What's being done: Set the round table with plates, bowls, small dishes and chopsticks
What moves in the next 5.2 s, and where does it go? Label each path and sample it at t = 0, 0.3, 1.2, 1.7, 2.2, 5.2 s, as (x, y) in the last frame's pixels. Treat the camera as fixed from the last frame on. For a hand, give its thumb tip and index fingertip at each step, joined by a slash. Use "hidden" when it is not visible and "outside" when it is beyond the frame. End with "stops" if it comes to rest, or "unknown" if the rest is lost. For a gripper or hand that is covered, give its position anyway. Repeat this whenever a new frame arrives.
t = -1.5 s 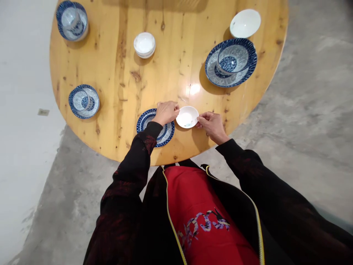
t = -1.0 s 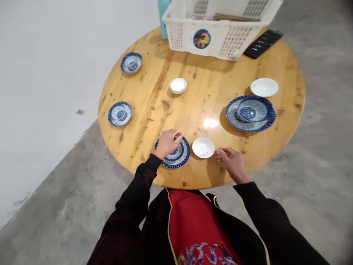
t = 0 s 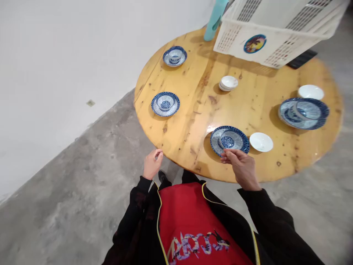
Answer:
small white dish: (229, 82) (229, 82) (230, 80) (229, 82) (231, 87) (175, 123)
left hand: (162, 154)/(164, 153) (164, 144)/(166, 145) (208, 93)/(209, 95) (222, 82)/(222, 80) (222, 90)/(222, 81) (169, 126)/(170, 120)
right hand: (225, 151)/(225, 151) (224, 129)/(223, 132) (238, 84)/(236, 85) (239, 84)/(237, 83) (236, 93)/(237, 89) unknown

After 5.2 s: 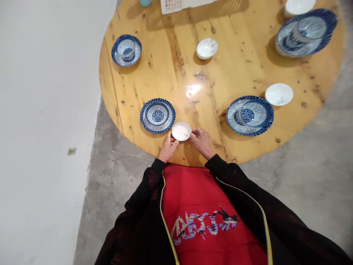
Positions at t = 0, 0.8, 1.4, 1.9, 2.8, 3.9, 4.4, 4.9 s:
left hand: (179, 140)/(173, 131) (179, 139)/(175, 129) (177, 141)/(172, 132) (161, 150)/(161, 145) (154, 170)/(155, 166) unknown

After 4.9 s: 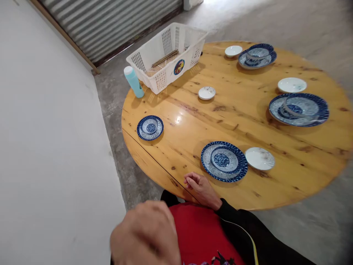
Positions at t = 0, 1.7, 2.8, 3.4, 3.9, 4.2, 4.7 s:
small white dish: (207, 93) (203, 96) (171, 139) (171, 139) (169, 139) (168, 141) (167, 143)
left hand: (145, 263)/(170, 244) (193, 108)/(195, 109) (165, 144)/(166, 143) (166, 145)/(166, 143) (165, 146)/(165, 143) (163, 148)/(164, 145) (162, 150)/(163, 147)
right hand: (187, 177)/(186, 179) (209, 100)/(207, 98) (178, 142)/(178, 141) (179, 143)/(178, 142) (177, 145)/(177, 143) (176, 147)/(176, 146) (174, 148)/(174, 147)

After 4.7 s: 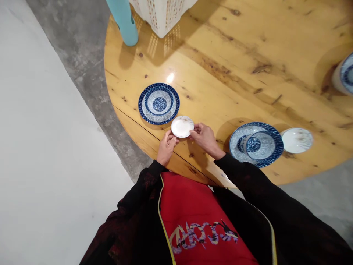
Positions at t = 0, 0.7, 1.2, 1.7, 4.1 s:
left hand: (177, 137)/(175, 130) (159, 158)/(157, 155) (177, 170)/(176, 164) (185, 172)/(185, 168) outside
right hand: (190, 132)/(190, 130) (201, 170)/(198, 169) (231, 187)/(226, 180) (224, 224)/(219, 214) unknown

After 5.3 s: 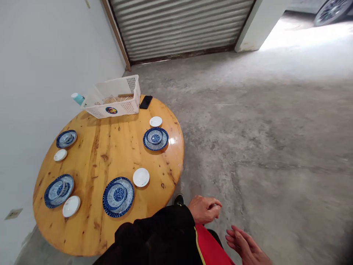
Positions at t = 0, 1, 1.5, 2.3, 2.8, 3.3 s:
left hand: (218, 208)/(223, 207) (205, 127)/(206, 127) (184, 113)/(185, 114) (169, 120)/(169, 124) (165, 117)/(167, 123) (164, 117)/(166, 123)

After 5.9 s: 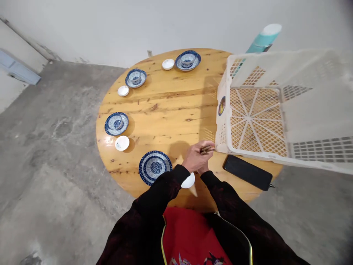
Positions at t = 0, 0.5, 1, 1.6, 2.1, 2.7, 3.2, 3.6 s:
bundle of wooden chopsticks: (206, 150) (178, 125) (177, 119) stops
left hand: (213, 151)/(215, 148) (182, 112)/(180, 115) (176, 119)/(176, 120) (175, 119)/(175, 122) unknown

